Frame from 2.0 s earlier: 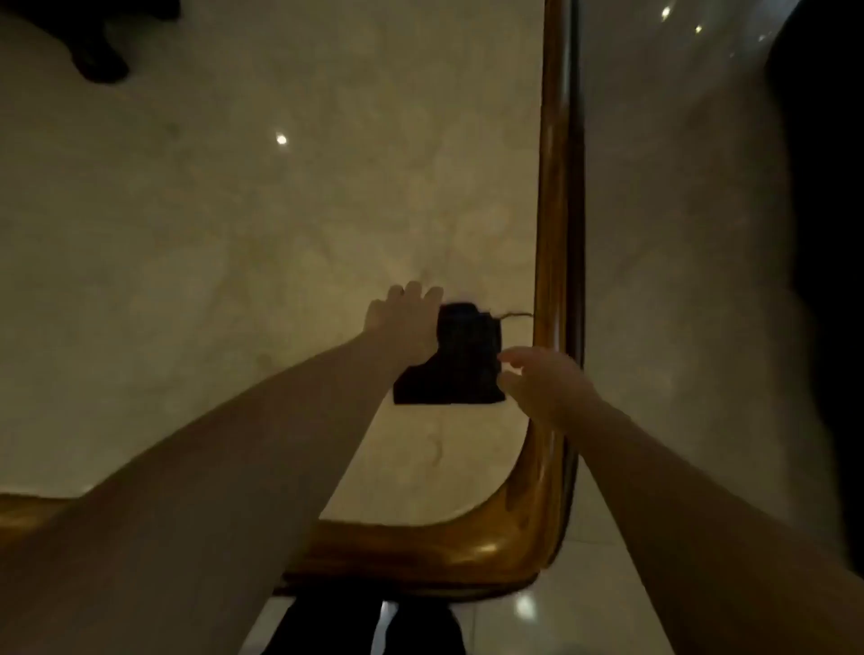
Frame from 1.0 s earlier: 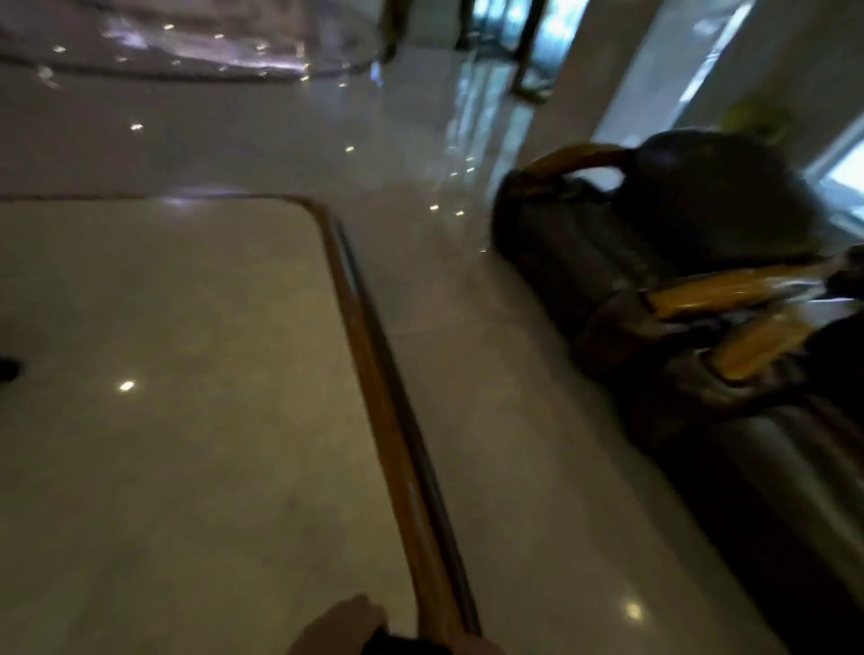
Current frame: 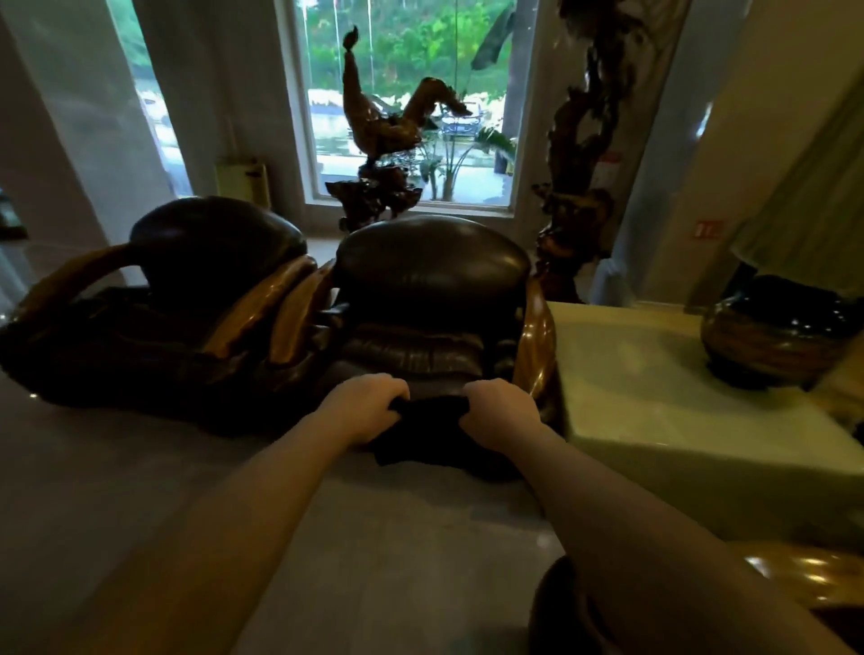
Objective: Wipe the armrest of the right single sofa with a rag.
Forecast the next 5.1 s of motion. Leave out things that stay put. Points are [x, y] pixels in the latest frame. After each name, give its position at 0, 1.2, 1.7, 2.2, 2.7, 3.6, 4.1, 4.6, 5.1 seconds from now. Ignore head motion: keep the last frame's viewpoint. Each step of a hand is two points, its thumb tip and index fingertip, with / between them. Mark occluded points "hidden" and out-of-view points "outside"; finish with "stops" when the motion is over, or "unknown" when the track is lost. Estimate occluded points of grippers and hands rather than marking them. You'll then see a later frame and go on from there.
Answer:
black rag: [432, 429] [529, 323] [539, 317] [540, 336] [536, 332] [536, 315] [535, 304] [533, 293] [534, 291]
left hand: [400, 412]/[409, 400] [515, 310]/[518, 307] [529, 307]/[530, 306] [530, 323]/[530, 324] [533, 327]/[526, 322] [534, 309]/[525, 305] [534, 299]/[525, 294] [532, 288]/[524, 284] [532, 286]/[529, 283]
right hand: [466, 413]/[468, 412] [554, 316]/[551, 319] [559, 310]/[556, 313] [558, 328]/[557, 333] [539, 327]/[542, 321] [539, 310]/[546, 308] [538, 298]/[544, 297] [535, 286]/[538, 285] [536, 284]/[535, 282]

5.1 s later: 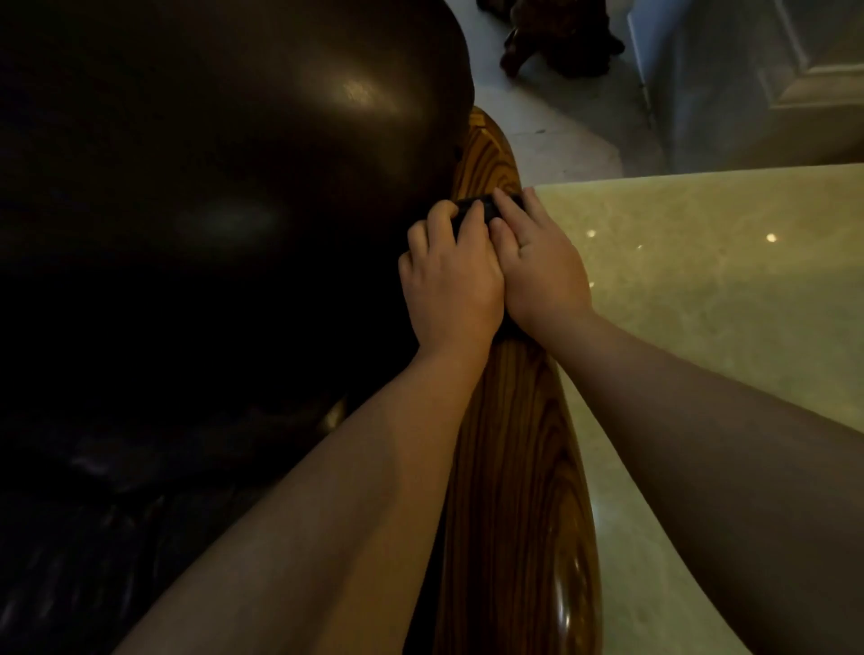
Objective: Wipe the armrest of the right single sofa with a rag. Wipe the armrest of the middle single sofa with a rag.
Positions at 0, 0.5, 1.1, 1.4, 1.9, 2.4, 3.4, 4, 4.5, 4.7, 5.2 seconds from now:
black rag: [494, 250] [496, 322] [504, 556] [505, 622] outside hidden hidden hidden outside outside outside
left hand: [483, 237]/[470, 208] [495, 323]/[476, 271] [499, 578]/[482, 512] [503, 637]/[477, 555] outside unknown
right hand: [499, 216]/[496, 184] [498, 303]/[501, 259] [514, 569]/[527, 499] [510, 626]/[527, 541] outside unknown

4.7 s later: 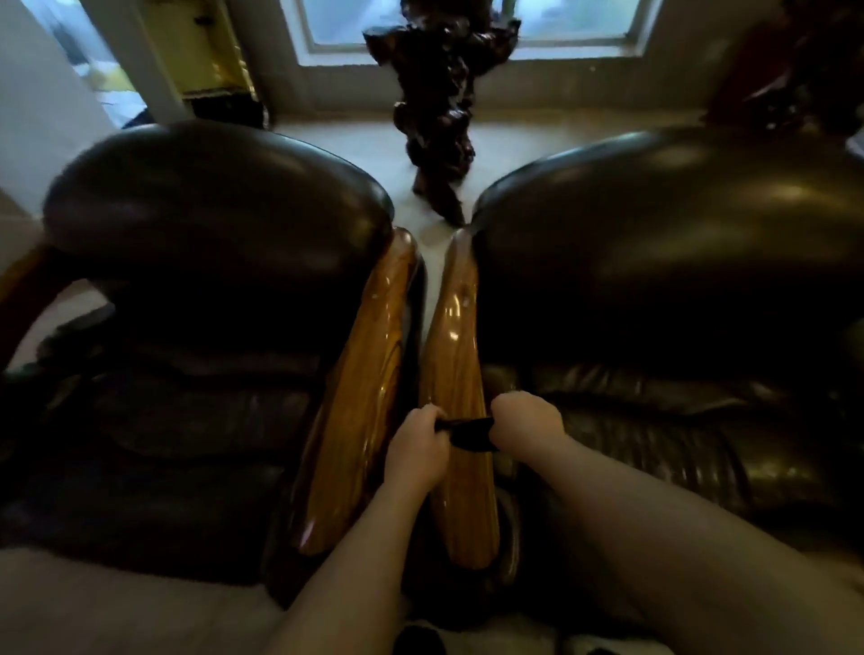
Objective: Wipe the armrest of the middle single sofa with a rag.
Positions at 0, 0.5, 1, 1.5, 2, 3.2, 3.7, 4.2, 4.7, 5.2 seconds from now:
black rag: [468, 434] [455, 409] [452, 376] [455, 347] [455, 315] [459, 276] [455, 309] [455, 348] [459, 396] [458, 395]
left hand: [445, 425]/[449, 413] [436, 391]/[438, 379] [447, 386]/[435, 363] [451, 349]/[438, 329] [453, 315]/[443, 296] [455, 270]/[457, 259] [452, 307]/[452, 292] [451, 350]/[448, 330] [454, 381]/[436, 341] [439, 380]/[443, 372]
right hand: [494, 427]/[497, 431] [480, 397]/[480, 399] [455, 375]/[465, 358] [461, 346]/[472, 332] [461, 314]/[471, 301] [460, 274]/[470, 260] [457, 313]/[465, 297] [459, 350]/[468, 333] [460, 375]/[478, 345] [473, 388]/[474, 383]

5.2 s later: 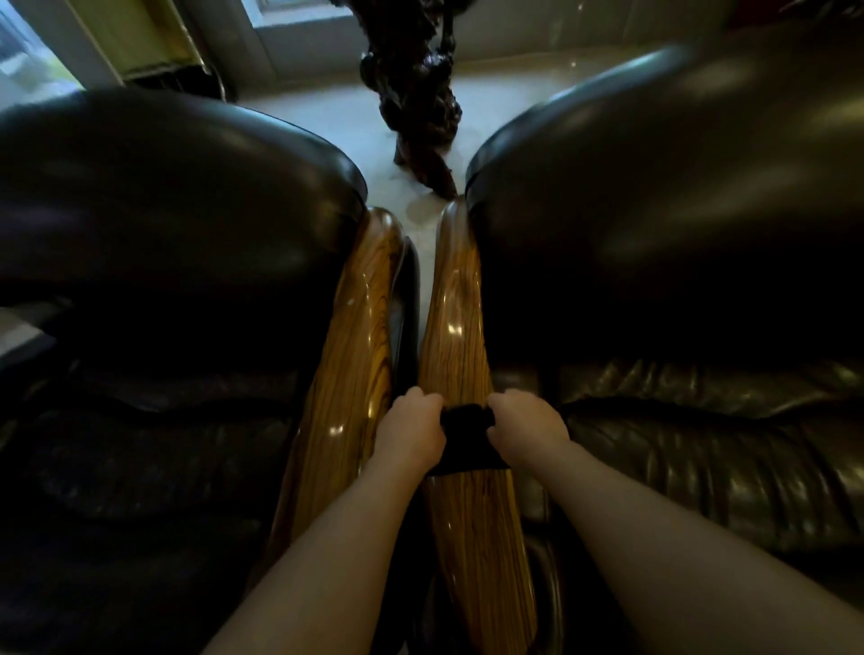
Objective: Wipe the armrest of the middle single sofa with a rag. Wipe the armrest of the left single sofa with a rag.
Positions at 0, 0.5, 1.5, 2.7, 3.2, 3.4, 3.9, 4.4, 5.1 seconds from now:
black rag: [466, 439] [367, 470] [316, 433] [349, 317] [357, 281] [355, 284] [341, 357] [331, 436] [208, 449]
left hand: [439, 420]/[443, 406] [339, 460]/[352, 449] [291, 407]/[291, 384] [340, 318]/[339, 302] [349, 284]/[347, 264] [350, 291]/[346, 266] [337, 368]/[335, 340] [331, 427]/[322, 383] [178, 442]/[182, 428]
right hand: [486, 425]/[488, 420] [397, 451]/[388, 448] [345, 406]/[360, 379] [349, 309]/[372, 290] [355, 272]/[375, 257] [356, 285]/[366, 276] [343, 354]/[362, 332] [337, 417]/[357, 387] [232, 446]/[218, 441]

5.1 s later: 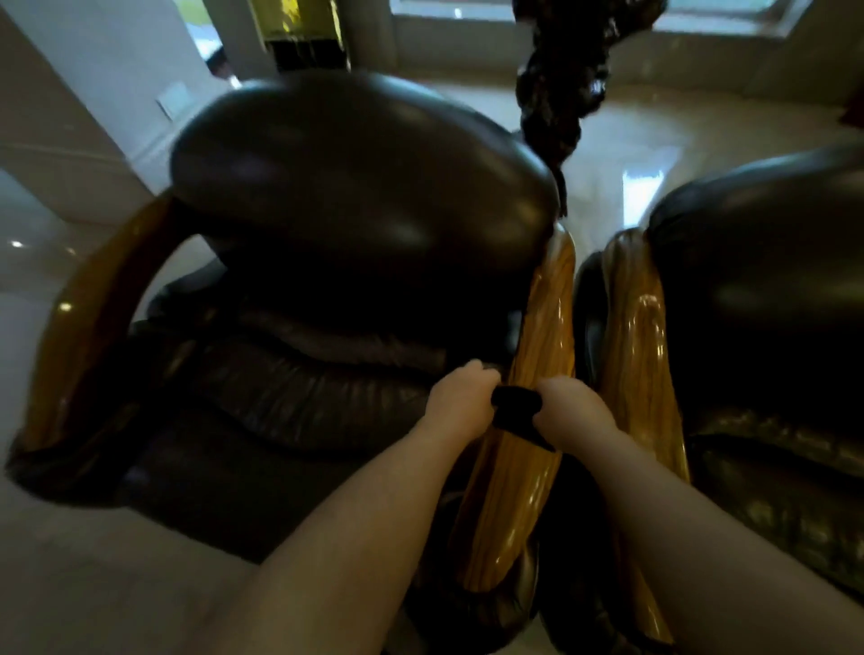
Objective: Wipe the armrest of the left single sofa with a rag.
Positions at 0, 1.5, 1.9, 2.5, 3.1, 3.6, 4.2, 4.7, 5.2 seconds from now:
black rag: [517, 412] outside outside [49, 319] [84, 307] [116, 261] [153, 223] [161, 217] [114, 260]
left hand: [492, 400]/[495, 390] outside outside [41, 299]/[50, 295] [79, 301]/[84, 286] [117, 257]/[118, 240] [152, 214]/[154, 202] [156, 208]/[161, 199] [108, 253]/[111, 237]
right hand: [532, 413]/[530, 407] outside outside [74, 308]/[79, 310] [87, 305]/[116, 298] [113, 256]/[140, 251] [148, 221]/[170, 211] [157, 212]/[176, 200] [112, 262]/[139, 252]

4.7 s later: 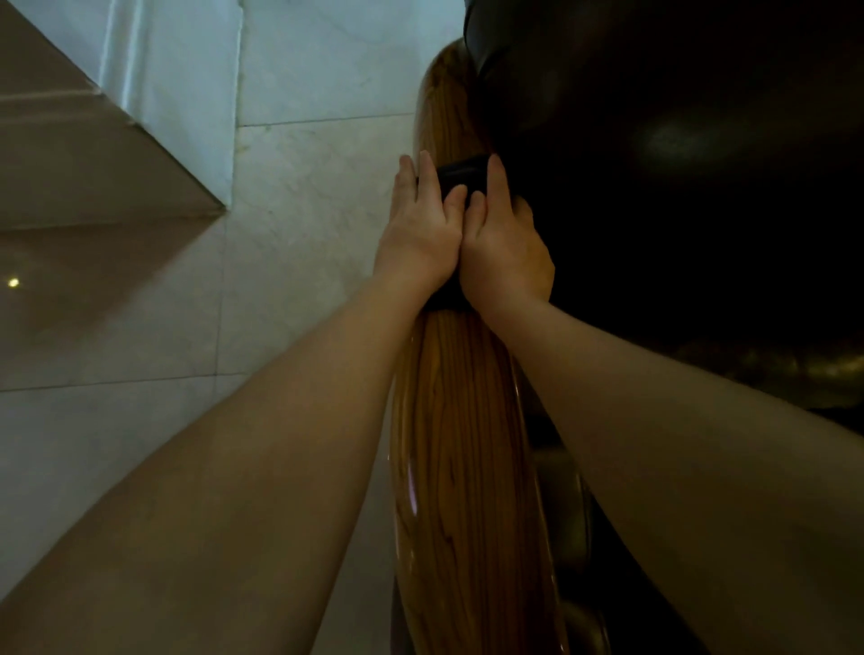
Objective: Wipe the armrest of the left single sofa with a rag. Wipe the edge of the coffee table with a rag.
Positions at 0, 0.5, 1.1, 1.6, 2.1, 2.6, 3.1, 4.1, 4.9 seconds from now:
black rag: [464, 209] [473, 373] [490, 527] outside hidden hidden hidden hidden hidden
left hand: [463, 188]/[426, 157] [467, 364]/[421, 311] [473, 493]/[444, 459] outside unknown
right hand: [468, 200]/[498, 152] [485, 383]/[501, 326] [511, 480]/[517, 408] outside unknown

